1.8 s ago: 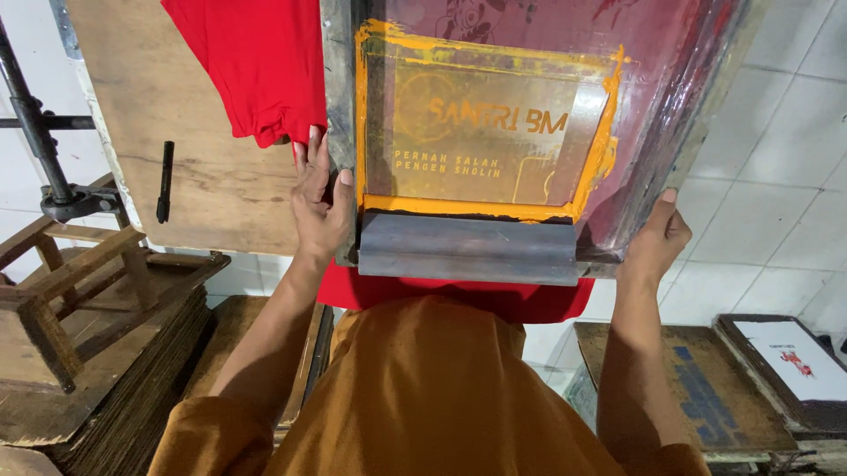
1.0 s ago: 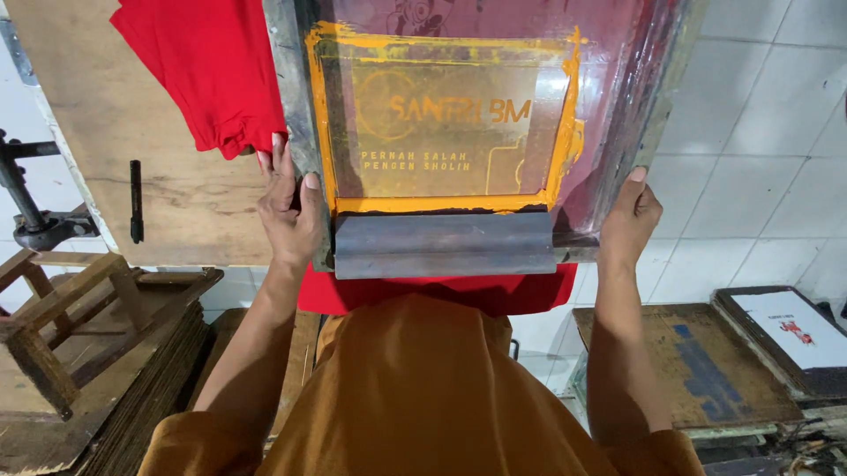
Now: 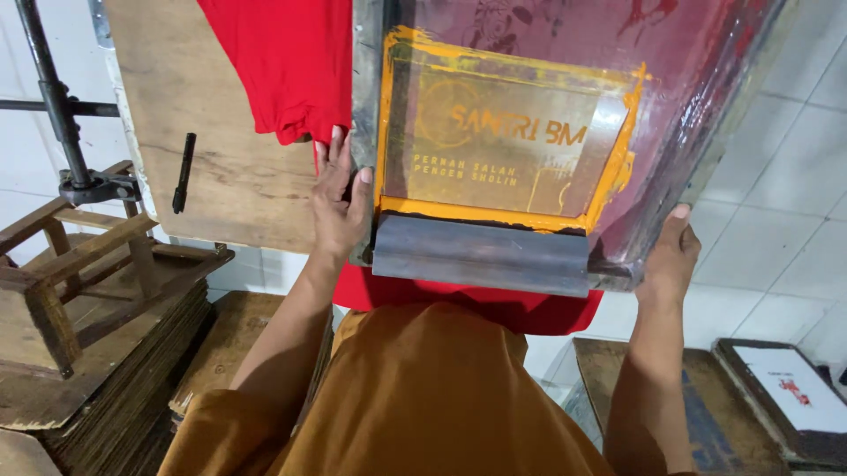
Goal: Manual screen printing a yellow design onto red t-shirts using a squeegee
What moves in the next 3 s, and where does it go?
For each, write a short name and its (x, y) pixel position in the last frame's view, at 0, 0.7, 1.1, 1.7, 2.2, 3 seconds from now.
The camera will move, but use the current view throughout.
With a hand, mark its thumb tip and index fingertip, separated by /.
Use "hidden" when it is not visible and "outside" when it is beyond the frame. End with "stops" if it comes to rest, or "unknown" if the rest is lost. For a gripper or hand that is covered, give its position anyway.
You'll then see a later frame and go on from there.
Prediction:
screen printing frame: (551, 82) (553, 82) (546, 84) (544, 70) (545, 60) (530, 87)
grey squeegee: (480, 255) (493, 228) (499, 218) (502, 164) (494, 209) (472, 254)
right hand: (684, 210)/(656, 214) (487, 250)/(479, 223) (495, 230)/(494, 215) (503, 169)/(489, 149) (496, 216)/(480, 195) (460, 280)/(462, 248)

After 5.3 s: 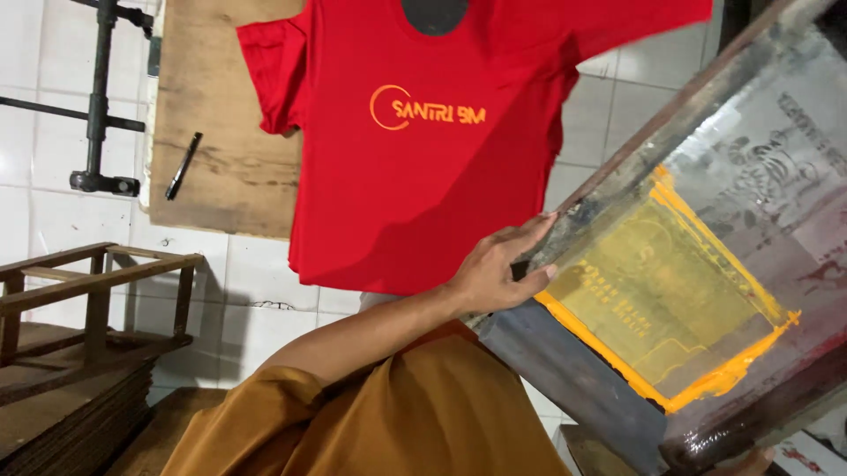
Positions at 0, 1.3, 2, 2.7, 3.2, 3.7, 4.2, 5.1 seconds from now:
screen printing frame: (741, 231) (447, 65) (447, 66) (444, 68) (443, 67) (443, 67) (445, 54) (438, 42)
grey squeegee: (572, 383) (413, 185) (413, 185) (413, 185) (413, 185) (413, 185) (413, 185) (431, 151)
left hand: (552, 272)/(553, 212) (322, 118)/(310, 95) (320, 119)/(310, 98) (319, 124)/(310, 102) stops

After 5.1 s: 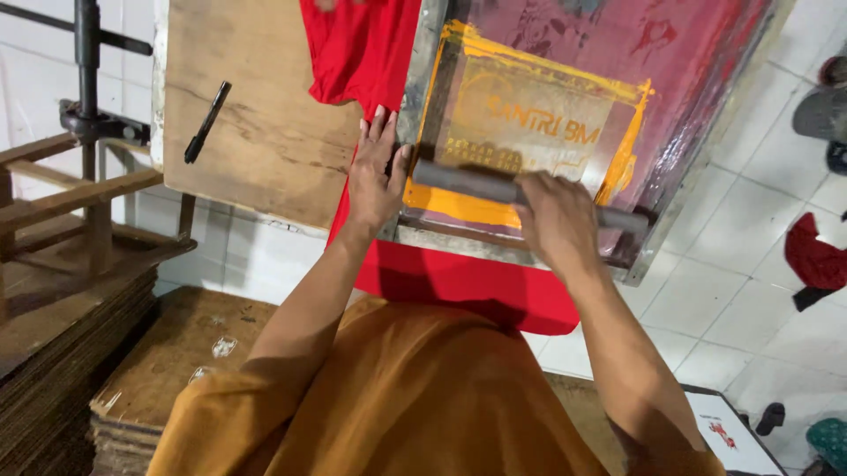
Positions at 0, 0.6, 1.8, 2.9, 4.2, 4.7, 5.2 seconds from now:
screen printing frame: (585, 79) (576, 62) (580, 71) (583, 73) outside (705, 189) (596, 61)
grey squeegee: (527, 196) (575, 55) (539, 146) (487, 238) outside (521, 329) (504, 229)
left hand: (408, 148)/(398, 116) (404, 146)/(394, 111) (406, 143)/(396, 110) (400, 157)/(392, 125) (605, 430)/(626, 377) (473, 233)/(464, 182) (416, 142)/(405, 107)
right hand: (517, 213)/(517, 190) (559, 74)/(569, 47) (539, 161)/(527, 137) (675, 215)/(640, 231) unknown

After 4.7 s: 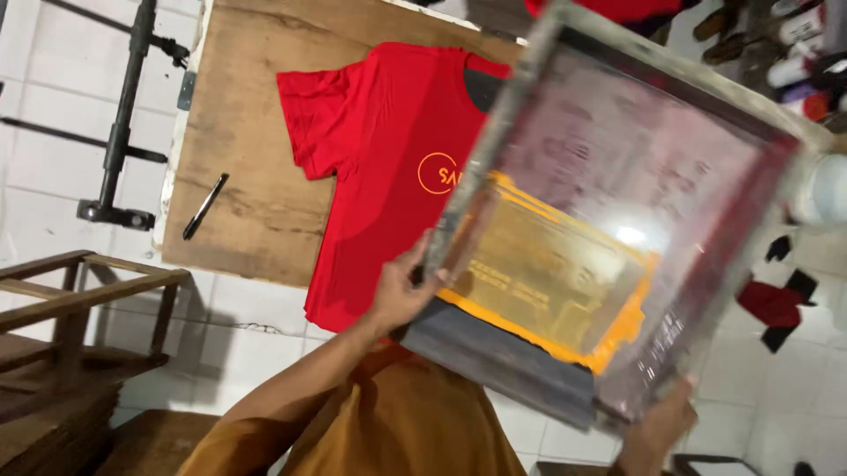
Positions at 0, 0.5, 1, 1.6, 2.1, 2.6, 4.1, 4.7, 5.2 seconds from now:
screen printing frame: (615, 218) (517, 141) (517, 143) (513, 146) (510, 147) (510, 144) (507, 156) stops
grey squeegee: (500, 361) (468, 275) stops
left hand: (443, 271)/(430, 232) (388, 209)/(377, 184) stops
right hand: (685, 377)/(654, 383) (617, 249)/(602, 275) (610, 251)/(598, 269) (608, 255)/(591, 269) (605, 254)/(592, 269) (608, 253)/(592, 270) (602, 248)/(604, 264) (595, 267)/(589, 271) (599, 252)/(591, 258)

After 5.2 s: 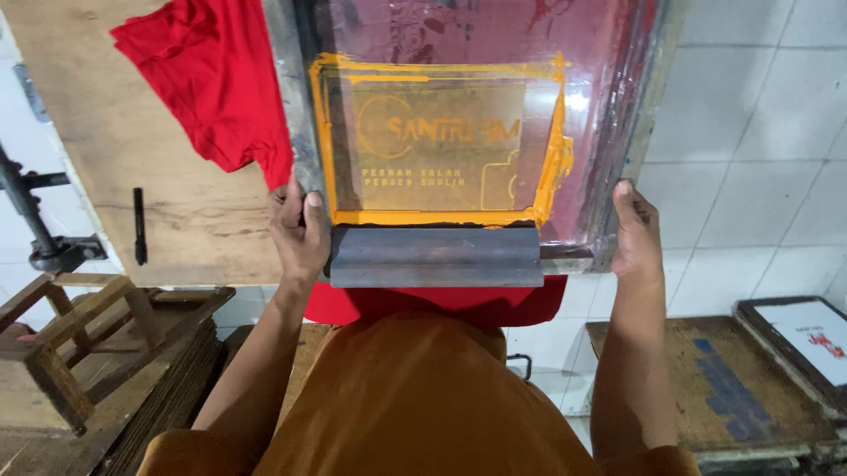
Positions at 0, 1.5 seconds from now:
screen printing frame: (466, 77) (448, 66)
grey squeegee: (435, 257) (461, 53)
right hand: (622, 183)/(613, 188) (435, 81)/(449, 58)

